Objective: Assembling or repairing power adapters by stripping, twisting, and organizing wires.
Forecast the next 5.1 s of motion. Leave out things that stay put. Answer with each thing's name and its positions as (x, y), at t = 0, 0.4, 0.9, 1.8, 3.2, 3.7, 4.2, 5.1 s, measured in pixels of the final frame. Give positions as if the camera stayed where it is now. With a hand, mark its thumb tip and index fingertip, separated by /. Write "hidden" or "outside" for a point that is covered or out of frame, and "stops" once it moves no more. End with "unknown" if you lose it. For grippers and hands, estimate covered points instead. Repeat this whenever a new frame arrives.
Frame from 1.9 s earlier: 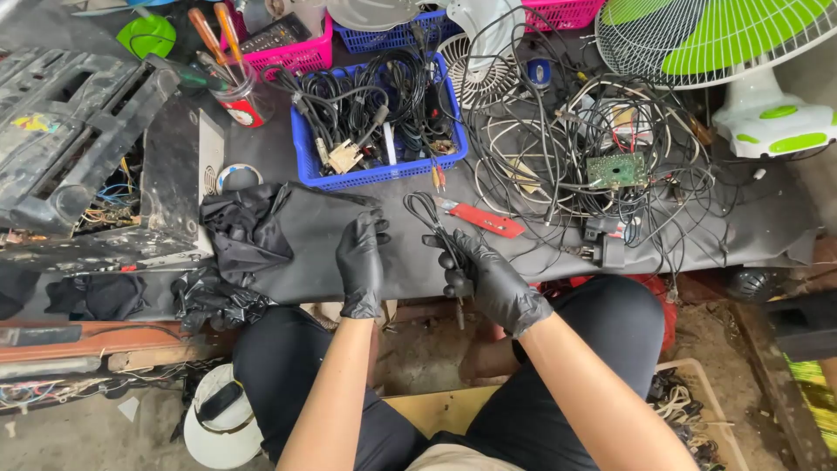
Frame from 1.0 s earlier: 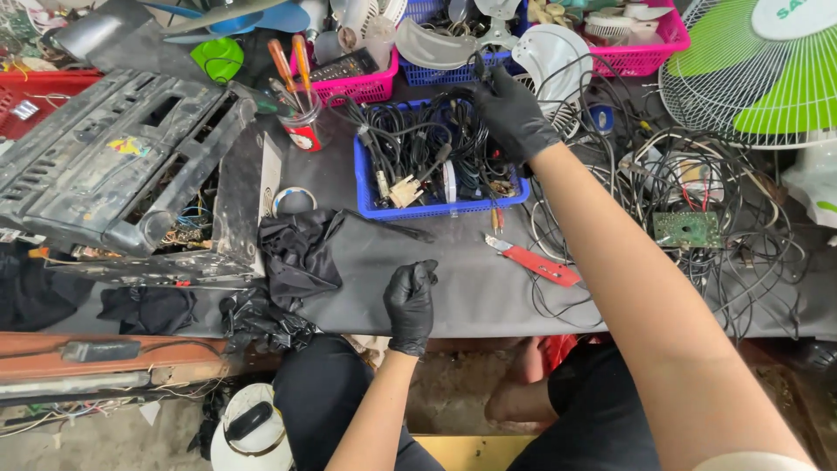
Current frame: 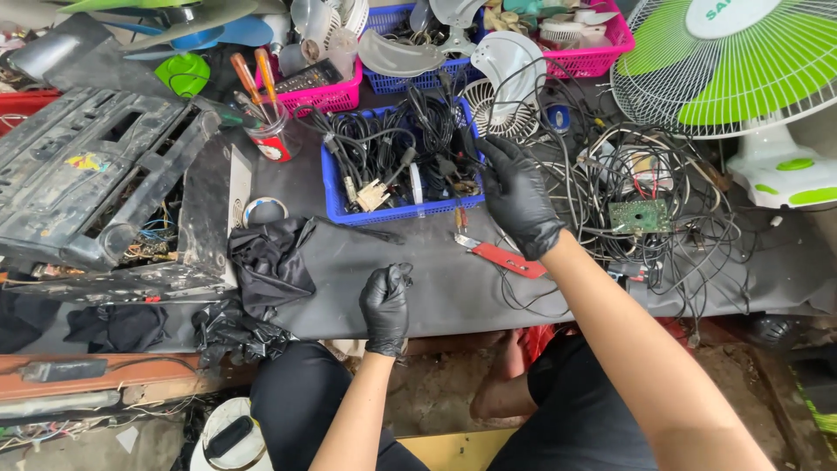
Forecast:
long dark gray cable: hidden hidden hidden (721, 165) (795, 84) (588, 225) (554, 257) (604, 319)
left hand: (396, 263)/(404, 275) (400, 261)/(403, 278) (395, 263)/(404, 277) (425, 272)/(433, 280) (505, 292)/(514, 279) (548, 300)/(542, 261) (461, 296)/(448, 325) (505, 300)/(507, 299)
right hand: (485, 171)/(474, 139) (537, 212)/(524, 198) (671, 197)/(669, 181) (706, 179)/(715, 151) outside (568, 257)/(557, 253) (691, 156)/(662, 170) (748, 208)/(704, 227)

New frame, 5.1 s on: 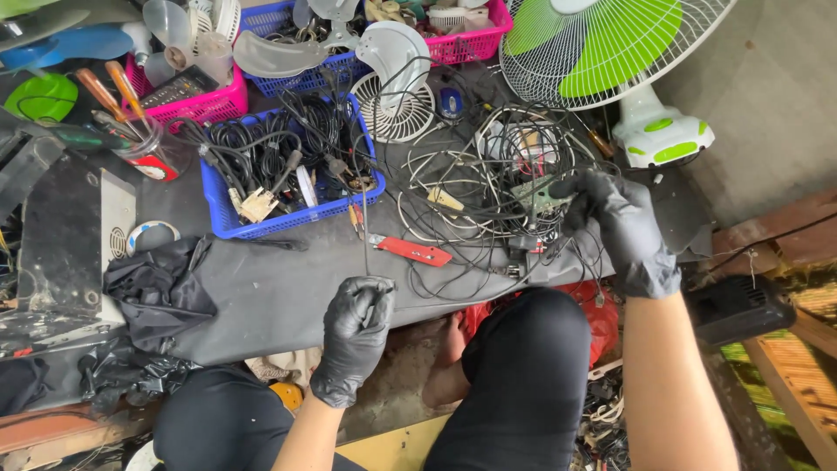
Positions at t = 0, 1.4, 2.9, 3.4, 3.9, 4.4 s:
long dark gray cable: (477, 296) (556, 44) (363, 253) (382, 267) (380, 290) (358, 289)
left hand: (384, 292)/(387, 290) (432, 301)/(438, 291) (347, 281)/(366, 311) (400, 321)/(404, 299) (373, 287)/(374, 287) (342, 263)/(345, 260)
right hand: (588, 170)/(558, 193) (590, 41)/(574, 65) (380, 255)/(379, 261) (430, 253)/(440, 272) (408, 267)/(407, 280) (372, 307)/(372, 330)

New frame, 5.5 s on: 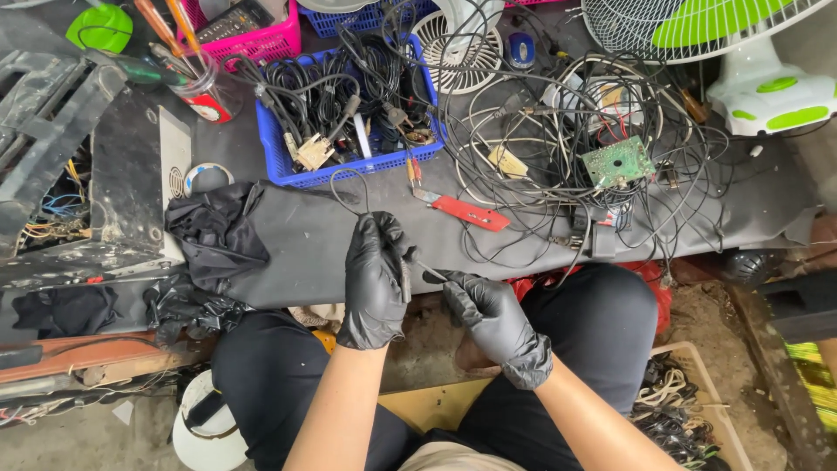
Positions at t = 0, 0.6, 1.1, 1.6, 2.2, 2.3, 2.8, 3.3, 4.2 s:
long dark gray cable: (392, 242) (437, 270) (452, 260) (457, 293) (454, 241) (438, 233) (438, 238) (449, 241) (408, 250)
left hand: (372, 217)/(383, 225) (417, 241)/(428, 257) (459, 276)/(461, 283) (474, 294)/(484, 293) (446, 265)/(457, 272) (430, 257)/(434, 274) (434, 271)/(420, 244) (456, 279)/(442, 263) (421, 228)/(420, 230)
right hand: (441, 287)/(443, 310) (477, 270)/(478, 247) (475, 250)/(469, 233) (472, 279)/(462, 256) (470, 248)/(466, 249) (473, 250)/(470, 243) (484, 229)/(473, 235) (466, 226)/(458, 222) (457, 272)/(459, 290)

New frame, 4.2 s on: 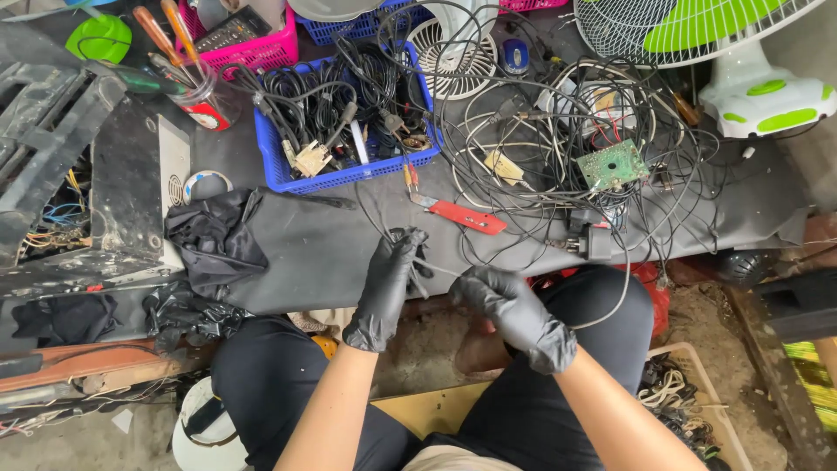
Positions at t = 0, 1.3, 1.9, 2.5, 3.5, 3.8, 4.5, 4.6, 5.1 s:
long dark gray cable: (408, 255) (426, 221) (437, 227) (400, 235) (424, 247) (436, 246) (446, 227) (447, 220) (443, 228)
left hand: (421, 233)/(419, 235) (420, 243)/(434, 239) (421, 264)/(435, 244) (385, 226)/(398, 241) (414, 244)/(420, 229) (451, 264)/(457, 247) (440, 272)/(446, 244) (446, 268)/(446, 233) (474, 260)/(468, 241)
right hand: (456, 276)/(459, 294) (470, 184)/(462, 190) (450, 198)/(446, 209) (443, 273)/(443, 272) (472, 238)/(465, 215) (441, 252)/(443, 231) (493, 176)/(489, 179) (497, 174)/(489, 177) (471, 194)/(468, 200)

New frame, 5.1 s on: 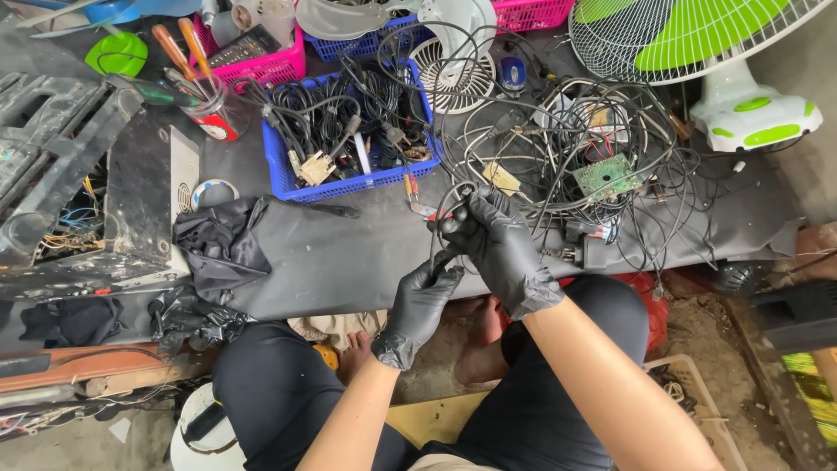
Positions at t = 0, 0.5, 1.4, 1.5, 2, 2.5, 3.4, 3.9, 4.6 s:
long dark gray cable: (437, 235) (438, 233) (405, 240) (398, 236) (391, 249) (405, 218) (426, 266) (455, 249) (446, 276)
left hand: (467, 267)/(461, 249) (450, 267)/(431, 230) (360, 208)/(409, 226) (367, 193)/(402, 240) (335, 194)/(364, 209) (393, 223)/(437, 206) (409, 223)/(419, 232) (447, 264)/(448, 253) (449, 264)/(447, 283)
right hand: (463, 203)/(461, 209) (465, 192)/(463, 190) (446, 222)/(426, 214) (445, 239)/(422, 233) (438, 283)/(432, 286) (447, 249)/(449, 252) (478, 248)/(478, 240) (473, 235)/(466, 216) (467, 242)/(481, 238)

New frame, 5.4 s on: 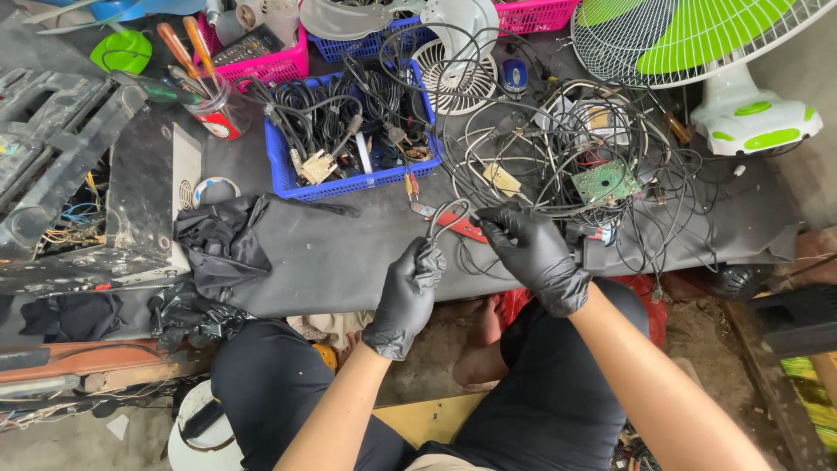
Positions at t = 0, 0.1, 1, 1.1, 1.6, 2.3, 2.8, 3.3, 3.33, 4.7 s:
long dark gray cable: (439, 230) (442, 228) (447, 225) (440, 224) (370, 227) (378, 253) (450, 271) (462, 294) (462, 294) (442, 238)
left hand: (433, 255)/(434, 266) (438, 256)/(437, 264) (439, 249)/(447, 257) (437, 251)/(441, 260) (387, 223)/(383, 222) (371, 216)/(370, 248) (450, 267)/(452, 268) (469, 294)/(482, 290) (469, 294)/(482, 288) (432, 248)/(448, 265)
right hand: (484, 226)/(476, 215) (476, 224)/(468, 218) (463, 230)/(456, 229) (447, 233)/(444, 227) (456, 254)/(454, 252) (472, 280)/(474, 270) (463, 254)/(458, 239) (473, 250)/(501, 265) (471, 249)/(499, 265) (468, 243)/(465, 237)

